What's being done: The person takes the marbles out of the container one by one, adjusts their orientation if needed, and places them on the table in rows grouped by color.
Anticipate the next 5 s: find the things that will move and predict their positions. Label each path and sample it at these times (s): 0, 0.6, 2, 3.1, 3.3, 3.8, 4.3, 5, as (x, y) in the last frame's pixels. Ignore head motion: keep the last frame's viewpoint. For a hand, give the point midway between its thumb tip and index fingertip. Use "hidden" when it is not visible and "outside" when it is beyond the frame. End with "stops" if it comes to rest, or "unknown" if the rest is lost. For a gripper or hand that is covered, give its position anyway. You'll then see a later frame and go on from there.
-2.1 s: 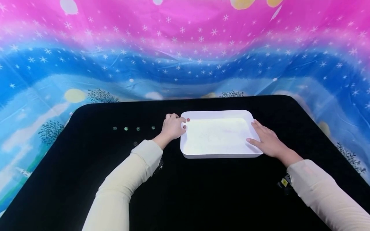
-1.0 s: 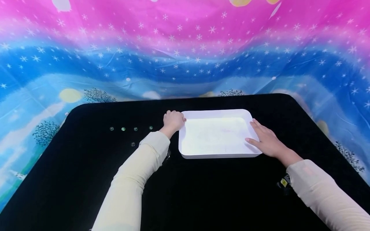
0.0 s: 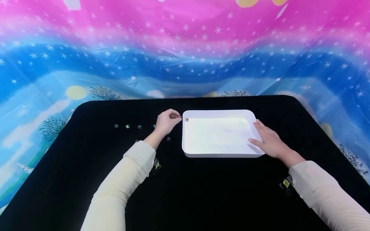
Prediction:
reddish glass marble: (179, 117) (170, 123) (139, 130) (124, 138) stops
left hand: (182, 117) (172, 124) (141, 130) (125, 139) stops

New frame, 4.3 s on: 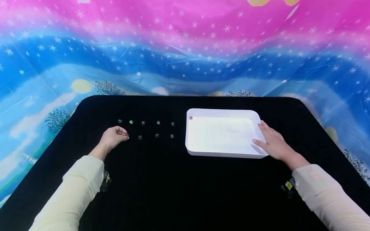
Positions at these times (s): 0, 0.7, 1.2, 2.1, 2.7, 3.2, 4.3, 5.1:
left hand: (128, 137) (127, 136) (125, 133) (147, 122) (171, 121) (183, 117) (194, 116) (193, 118)

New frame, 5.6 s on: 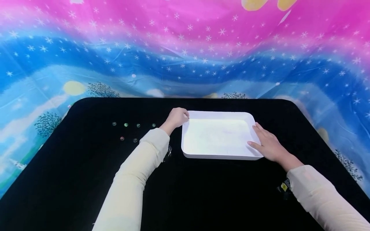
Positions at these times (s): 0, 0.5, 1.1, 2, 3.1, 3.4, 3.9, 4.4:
amber glass marble: (188, 117) (184, 113) (176, 118) (155, 125) (120, 131) (112, 133) (109, 137) (109, 138)
left hand: (190, 118) (187, 114) (178, 118) (157, 125) (121, 131) (112, 133) (109, 137) (109, 138)

